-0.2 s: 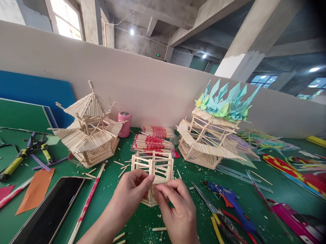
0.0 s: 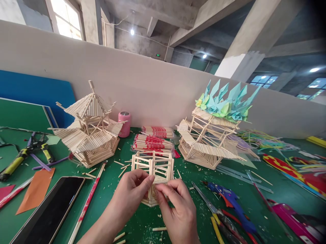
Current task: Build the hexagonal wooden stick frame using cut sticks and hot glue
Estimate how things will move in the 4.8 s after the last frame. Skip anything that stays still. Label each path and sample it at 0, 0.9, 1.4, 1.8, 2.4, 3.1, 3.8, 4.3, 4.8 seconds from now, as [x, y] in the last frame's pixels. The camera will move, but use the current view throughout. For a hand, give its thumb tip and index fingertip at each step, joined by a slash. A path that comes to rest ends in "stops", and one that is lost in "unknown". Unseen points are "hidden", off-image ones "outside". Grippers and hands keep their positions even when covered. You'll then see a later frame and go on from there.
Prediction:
hexagonal wooden stick frame: [152, 176] [153, 177] [153, 176] [153, 177] [155, 183] [154, 188] [151, 187] stops
left hand: [158, 174]/[151, 186] [159, 175]/[152, 188] [158, 175]/[151, 188] [159, 175]/[152, 188] [153, 178]/[146, 192] [148, 188]/[144, 201] [148, 213]/[147, 201] [146, 210]/[146, 210] [147, 209]/[147, 210]
right hand: [160, 189]/[155, 189] [162, 190]/[157, 187] [160, 189]/[154, 189] [159, 188]/[155, 187] [184, 193]/[182, 188] [170, 205]/[167, 192] [170, 192]/[165, 198] [169, 195]/[164, 197] [168, 195]/[163, 196]

